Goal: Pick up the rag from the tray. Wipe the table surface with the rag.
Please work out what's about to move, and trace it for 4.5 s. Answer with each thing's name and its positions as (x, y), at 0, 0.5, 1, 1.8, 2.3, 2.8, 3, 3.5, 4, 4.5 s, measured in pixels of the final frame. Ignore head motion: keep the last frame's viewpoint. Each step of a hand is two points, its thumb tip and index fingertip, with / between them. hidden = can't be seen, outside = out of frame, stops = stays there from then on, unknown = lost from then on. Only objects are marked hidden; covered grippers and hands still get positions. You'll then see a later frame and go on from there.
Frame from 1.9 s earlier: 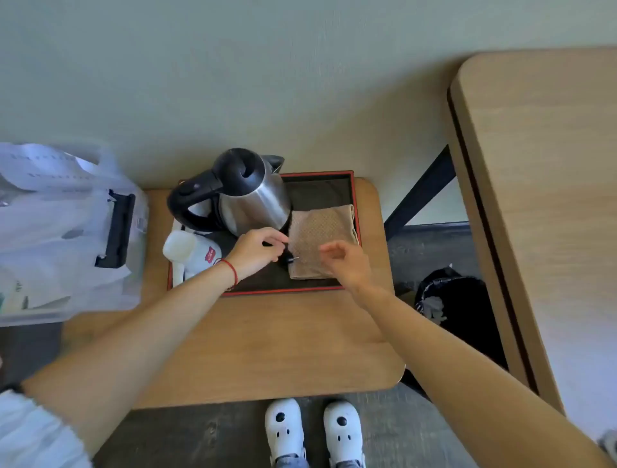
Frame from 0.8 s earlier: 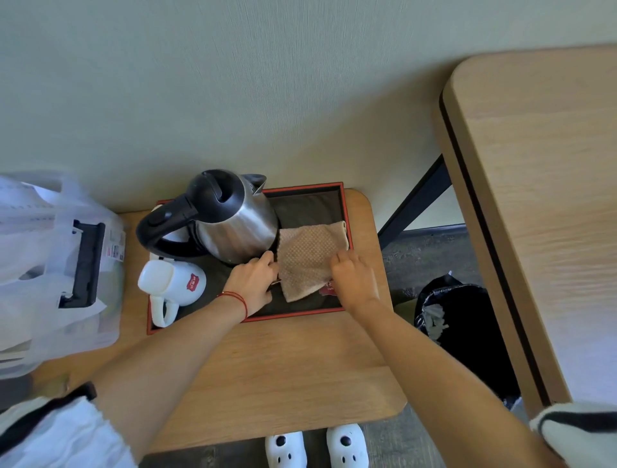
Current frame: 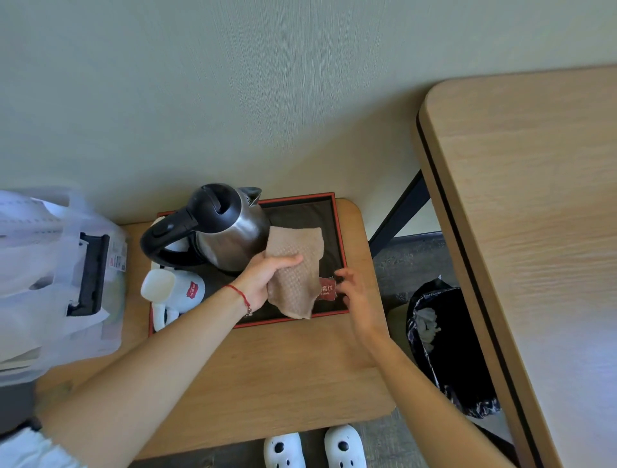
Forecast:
beige textured rag: (295, 271) (307, 230) hidden hidden outside outside outside outside outside outside
left hand: (304, 259)/(301, 253) (276, 221)/(267, 148) unknown
right hand: (333, 284)/(330, 278) (357, 226)/(391, 169) unknown

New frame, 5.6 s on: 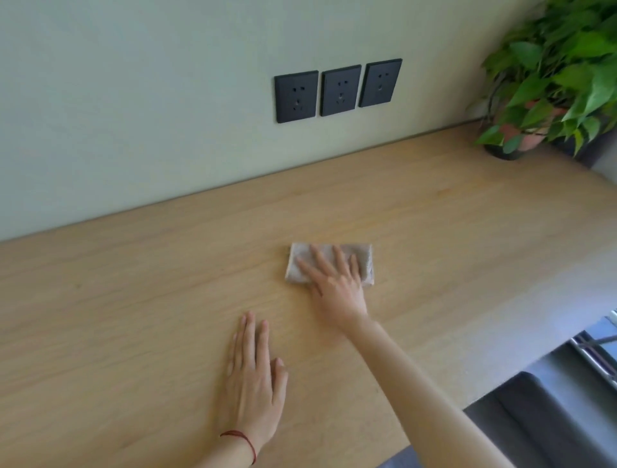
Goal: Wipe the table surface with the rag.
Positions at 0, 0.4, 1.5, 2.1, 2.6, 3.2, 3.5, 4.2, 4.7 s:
beige textured rag: (330, 263) (358, 312) (454, 304) (432, 312) (444, 326) (426, 326) (440, 365) (324, 315) (319, 298)
left hand: (278, 359)/(267, 326) (278, 357)/(263, 326) (282, 357)/(264, 318) (281, 357)/(262, 318) (241, 364)/(230, 328) (243, 368)/(224, 330) (252, 371)/(229, 332) (253, 371)/(234, 336) (200, 394)/(199, 359)
right hand: (310, 279)/(298, 255) (323, 313)/(318, 299) (425, 307)/(424, 281) (389, 312)/(400, 285) (407, 326)/(419, 294) (399, 347)/(397, 304) (396, 378)/(405, 340) (283, 335)/(295, 301) (276, 313)/(287, 285)

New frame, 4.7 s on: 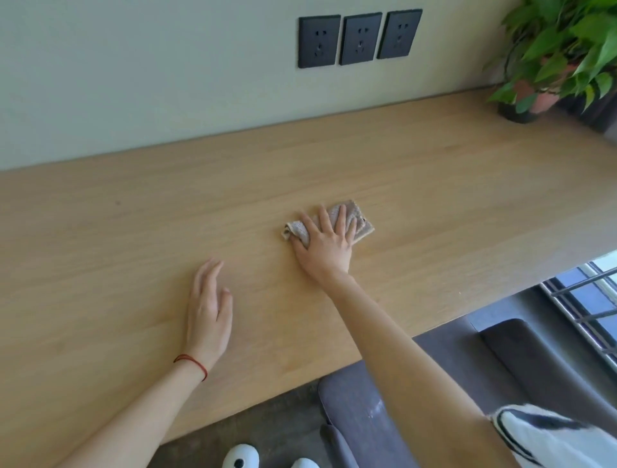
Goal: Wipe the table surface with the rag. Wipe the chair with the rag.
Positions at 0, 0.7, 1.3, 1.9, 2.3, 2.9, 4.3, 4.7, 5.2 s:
beige textured rag: (329, 225) (311, 292) (371, 327) (445, 450) (452, 428) (384, 401) (378, 396) (384, 396) (381, 401)
left hand: (224, 287)/(222, 261) (241, 294)/(245, 261) (259, 297)/(251, 275) outside/(356, 443) (352, 450)/(339, 434) stops
right hand: (289, 234)/(300, 213) (272, 320)/(277, 283) (344, 354)/(342, 326) (454, 428)/(441, 420) (445, 413)/(445, 427) (369, 429)/(376, 401) (377, 410)/(366, 387) (385, 409)/(372, 387) (379, 414)/(366, 394)

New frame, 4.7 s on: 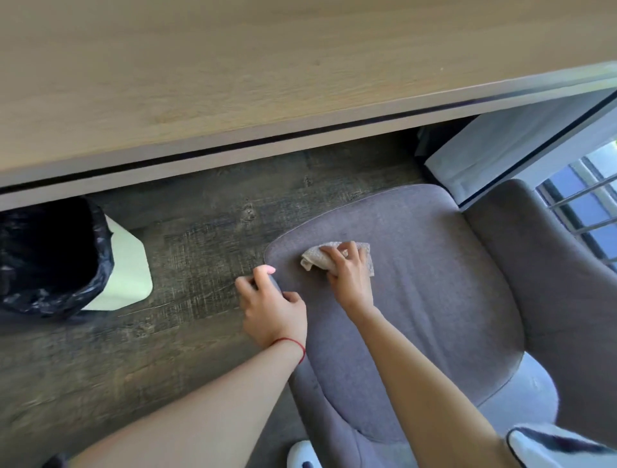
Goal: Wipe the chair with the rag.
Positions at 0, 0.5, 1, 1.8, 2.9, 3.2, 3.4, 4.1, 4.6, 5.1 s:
beige textured rag: (337, 259) (334, 265) (344, 289) hidden outside outside outside outside outside outside
left hand: (287, 296)/(273, 274) (285, 297)/(273, 275) (283, 297)/(271, 275) outside outside outside outside outside outside outside
right hand: (336, 271)/(325, 250) (329, 277)/(318, 258) (339, 300)/(327, 280) unknown

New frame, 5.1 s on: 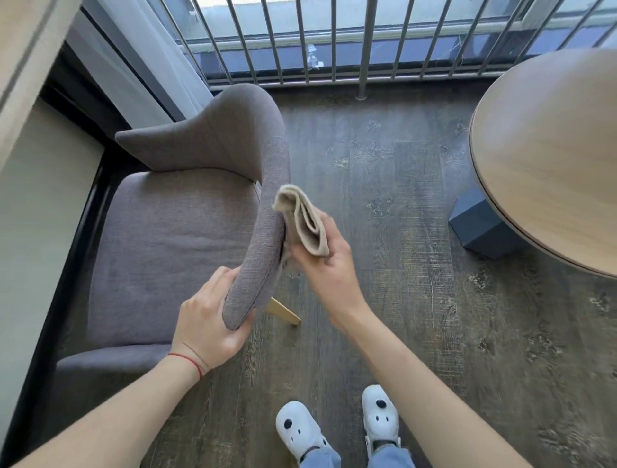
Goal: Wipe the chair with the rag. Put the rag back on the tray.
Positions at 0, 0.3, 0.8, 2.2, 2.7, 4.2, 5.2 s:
beige textured rag: (302, 222) (310, 206) hidden hidden hidden outside outside
right hand: (288, 239)/(292, 210) (301, 222)/(321, 195) unknown

